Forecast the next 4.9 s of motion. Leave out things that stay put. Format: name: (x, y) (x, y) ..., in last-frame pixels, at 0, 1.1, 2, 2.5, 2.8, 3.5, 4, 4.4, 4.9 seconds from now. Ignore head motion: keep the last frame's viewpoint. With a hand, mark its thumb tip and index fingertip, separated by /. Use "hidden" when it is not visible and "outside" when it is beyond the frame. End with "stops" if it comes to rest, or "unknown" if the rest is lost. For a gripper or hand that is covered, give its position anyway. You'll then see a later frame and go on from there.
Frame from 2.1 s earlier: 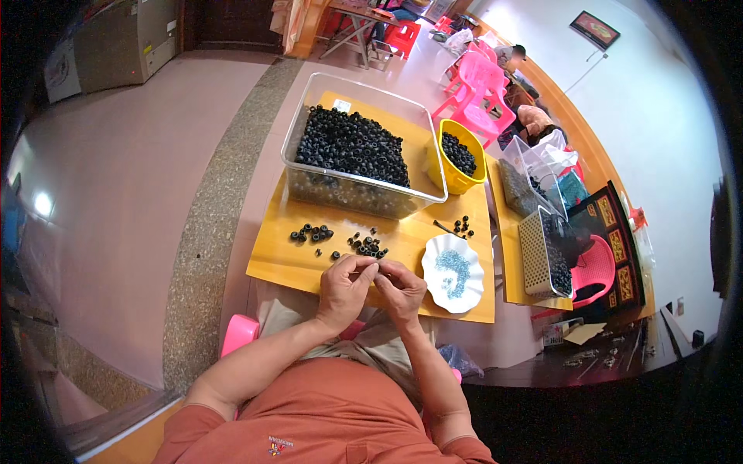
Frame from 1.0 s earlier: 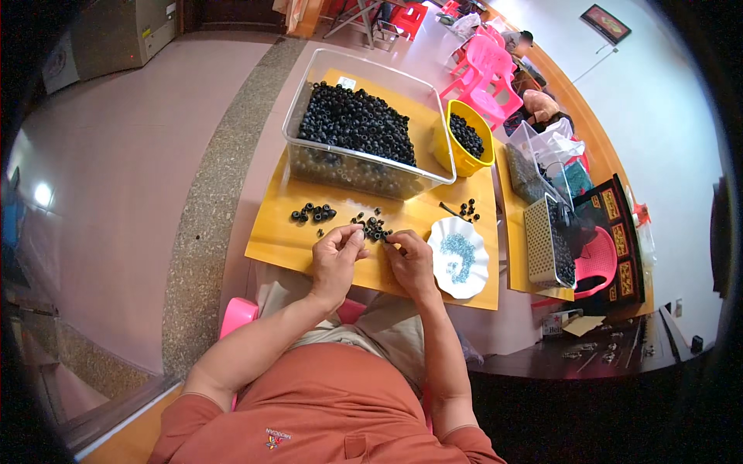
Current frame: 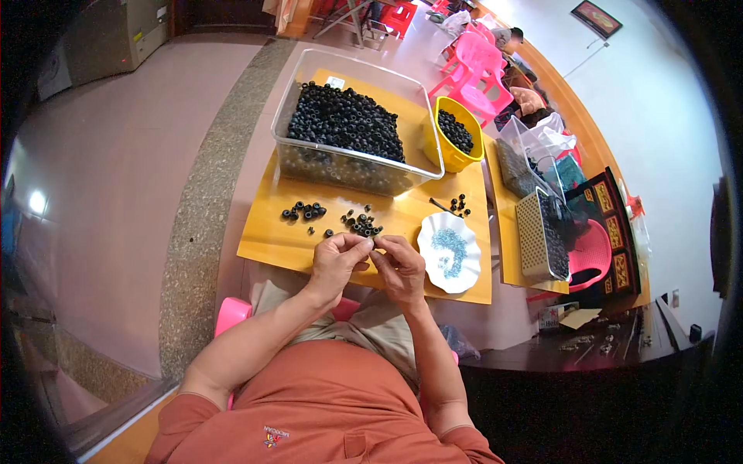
black round bead: (373, 240) (383, 260) hidden hidden hidden hidden hidden hidden hidden
left hand: (367, 243)/(368, 243) (376, 255)/(376, 253) unknown
right hand: (374, 256)/(378, 239) (380, 266)/(385, 255) (449, 262)/(445, 257) (448, 255)/(445, 250) (447, 255)/(447, 250) (449, 252)/(449, 247) (450, 257)/(449, 249) (442, 264)/(441, 261) (440, 265)/(436, 261)

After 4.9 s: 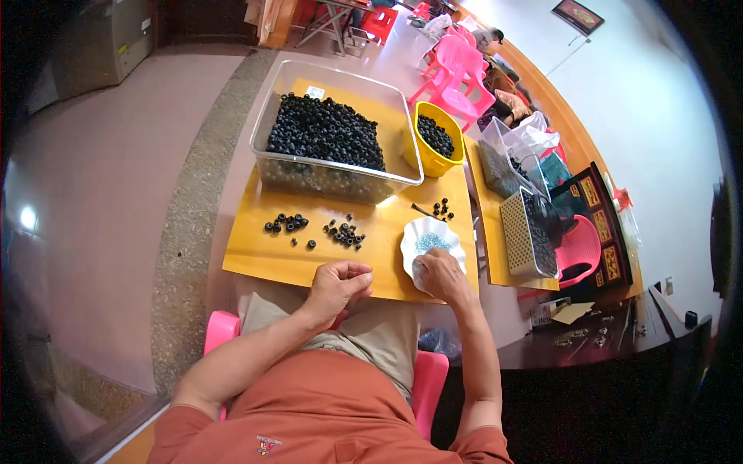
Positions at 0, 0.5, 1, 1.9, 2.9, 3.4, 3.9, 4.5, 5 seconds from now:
right hand: (426, 269)/(422, 266) (427, 262)/(430, 259) (413, 265)/(415, 264) (381, 282)/(381, 280) (381, 290)/(382, 285) (383, 284)/(381, 282) (380, 283)/(379, 278) (373, 279)/(375, 268) (379, 271)/(378, 266)

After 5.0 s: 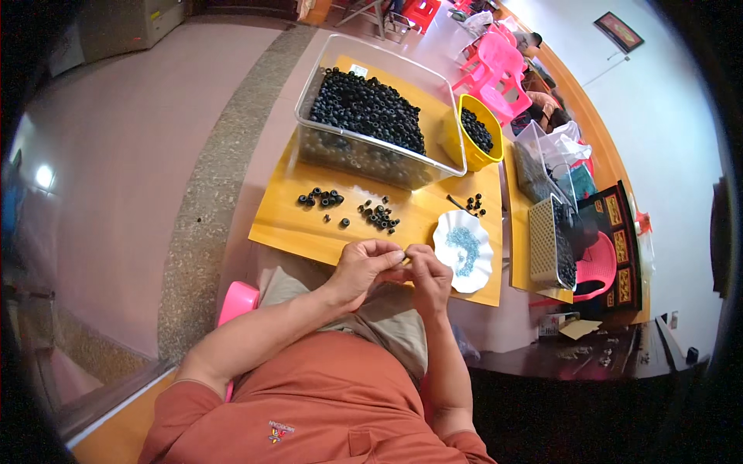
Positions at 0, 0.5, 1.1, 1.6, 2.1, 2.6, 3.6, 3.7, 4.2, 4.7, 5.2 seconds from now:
black round bead: (405, 256) hidden hidden hidden (404, 250) (398, 247) (404, 253) (404, 254) (400, 253) (400, 250) (392, 242)
small black insert piece: (326, 218) (326, 218) hidden hidden (404, 234) (406, 241) hidden hidden hidden hidden hidden
left hand: (397, 254)/(401, 252) (426, 279)/(430, 275) (429, 279)/(432, 276) (413, 264)/(415, 260) (397, 251)/(399, 247) (390, 248)/(391, 245) (394, 252)/(396, 248) (395, 253)/(397, 249) (393, 253)/(395, 249) (392, 252)/(393, 248) (383, 246)/(387, 243)
right hand: (410, 259)/(409, 254) (346, 233)/(345, 221) (351, 227)/(343, 214) (394, 231)/(392, 224) (412, 232)/(404, 223) (418, 236)/(409, 230) (412, 253)/(406, 248) (411, 252)/(406, 250) (405, 252)/(400, 251) (405, 249)/(396, 251) (397, 246)/(395, 239)

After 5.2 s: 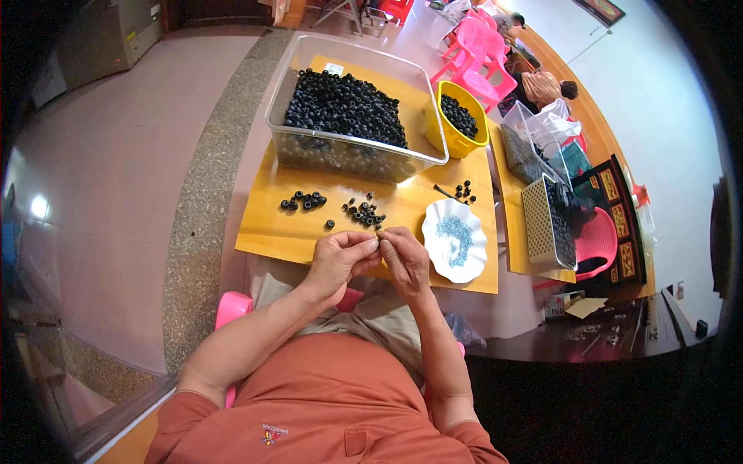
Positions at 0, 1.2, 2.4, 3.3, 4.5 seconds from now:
black round bead: (378, 238) (380, 242) (383, 242) (382, 243) (426, 229)
right hand: (384, 242)/(381, 235) (376, 252)/(385, 234) (382, 248)/(391, 239) (381, 249)/(390, 239) (420, 235)/(434, 224)

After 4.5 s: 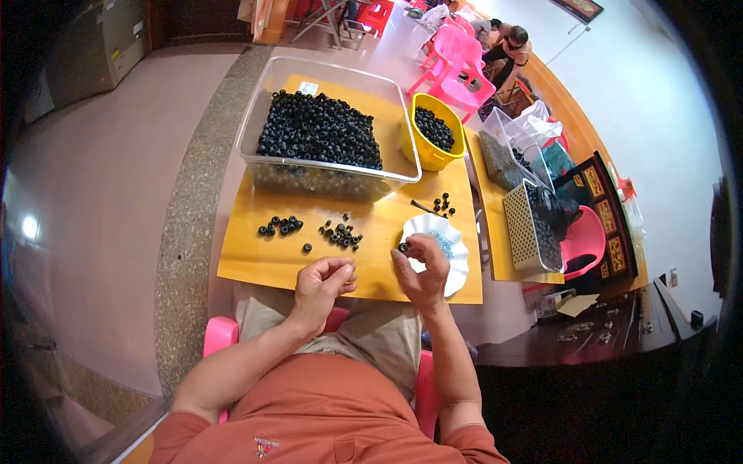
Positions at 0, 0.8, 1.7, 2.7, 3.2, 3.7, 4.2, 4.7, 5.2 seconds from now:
black round bead: (403, 247) (441, 205) (452, 187) hidden hidden hidden hidden hidden hidden
black round bead: (306, 247) (306, 247) (306, 247) (306, 247) (306, 247) (312, 249) (359, 263) (362, 268) (360, 269)
left hand: (347, 268)/(352, 265) (345, 271)/(347, 267) (341, 272)/(342, 269) (352, 278)/(352, 273) (388, 330)/(387, 324) (396, 340)/(393, 334) (350, 266)/(347, 263) (357, 271)/(361, 268) (351, 270)/(354, 267)
right hand: (397, 253)/(410, 242) (435, 213)/(445, 197) (445, 193)/(455, 181) (438, 174)/(439, 170) (335, 257)/(333, 243) (325, 251)/(319, 245) (361, 267)/(362, 257) (366, 274)/(363, 262) (360, 280)/(362, 266)

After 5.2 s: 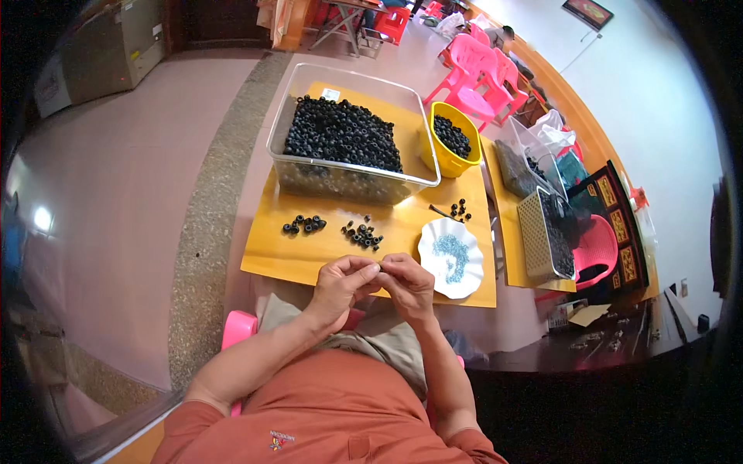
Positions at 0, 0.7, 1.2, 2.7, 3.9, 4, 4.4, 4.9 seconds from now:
black round bead: (380, 267) (374, 266) (376, 270) (390, 278) (385, 274) (382, 273) (383, 272) (376, 268)
left hand: (371, 268)/(374, 265) (366, 263)/(370, 259) (369, 267)/(372, 264) (383, 278)/(386, 276) (378, 274)/(382, 272) (376, 272)/(380, 270) (374, 271)/(378, 269) (369, 264)/(372, 263)
right hand: (379, 278)/(382, 265) (440, 274)/(442, 265) (449, 273)/(445, 267) (395, 283)/(395, 279) (386, 284)/(386, 273) (384, 283)/(384, 271) (382, 281)/(386, 272) (385, 253)/(386, 247)

